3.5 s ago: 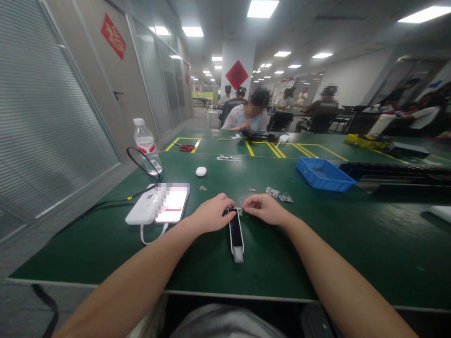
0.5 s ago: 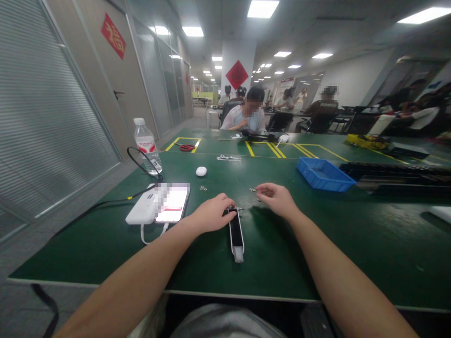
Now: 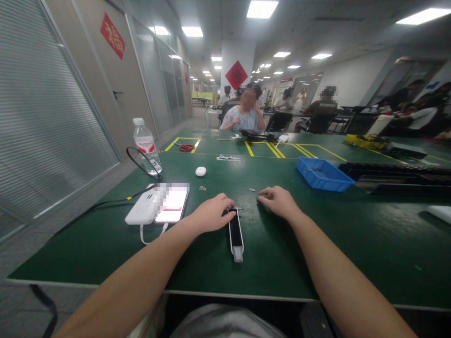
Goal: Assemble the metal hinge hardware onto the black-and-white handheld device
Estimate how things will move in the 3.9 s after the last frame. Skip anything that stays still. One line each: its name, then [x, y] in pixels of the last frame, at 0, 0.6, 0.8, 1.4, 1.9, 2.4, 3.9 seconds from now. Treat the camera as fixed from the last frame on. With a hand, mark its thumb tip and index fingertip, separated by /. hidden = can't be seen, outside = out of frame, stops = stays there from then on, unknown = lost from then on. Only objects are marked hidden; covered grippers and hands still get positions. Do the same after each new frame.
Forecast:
small metal hinge piece: hidden [264, 194] [266, 195] [263, 194] [244, 207] stops
right hand: [260, 197]/[260, 195] [267, 198]/[264, 194] [267, 197]/[265, 195] [264, 195]/[262, 196] [244, 209]/[244, 209] [242, 209]/[242, 209] [243, 210]/[240, 205]

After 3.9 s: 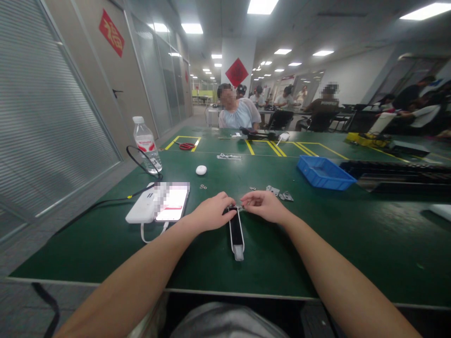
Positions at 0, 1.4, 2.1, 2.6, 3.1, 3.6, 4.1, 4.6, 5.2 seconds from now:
small metal nut: [259, 198] [259, 198] [259, 198] [259, 198] [259, 197] [261, 197] [260, 194] [245, 204] [243, 207]
right hand: [244, 209]/[241, 203] [240, 211]/[237, 202] [241, 214]/[236, 204] [266, 196]/[262, 190] [260, 198]/[259, 197] [261, 196]/[261, 198] [262, 193]/[260, 195] [246, 206]/[245, 207] [244, 207]/[244, 209]

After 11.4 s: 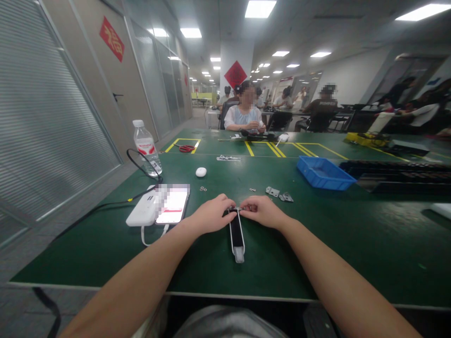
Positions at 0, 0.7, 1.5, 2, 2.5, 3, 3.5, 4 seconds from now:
left hand: [237, 214]/[236, 210] [236, 214]/[236, 210] [237, 214]/[237, 210] [237, 213]/[237, 210] [236, 214]/[237, 210] [237, 213]/[237, 209] [237, 214]/[237, 210] [228, 209]/[235, 207]
right hand: [241, 213]/[240, 211] [240, 214]/[240, 212] [242, 213]/[242, 211] [240, 213]/[238, 211] [241, 213]/[239, 210] [241, 212]/[239, 210] [243, 213]/[244, 212] [256, 203]/[254, 204]

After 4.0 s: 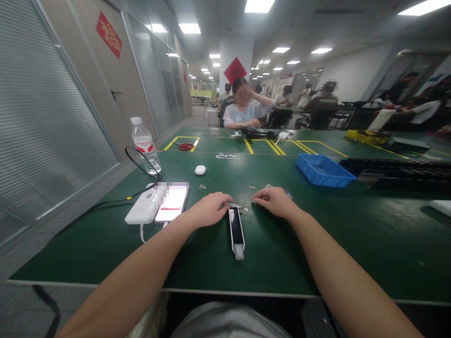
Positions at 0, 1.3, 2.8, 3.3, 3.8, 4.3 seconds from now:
small metal nut: [246, 209] [259, 196] hidden [259, 197] [257, 199] hidden
right hand: [256, 201]/[254, 202] [265, 198]/[258, 194] [241, 212]/[240, 210] [260, 201]/[258, 196] [260, 199]/[257, 198] [260, 200]/[259, 201]

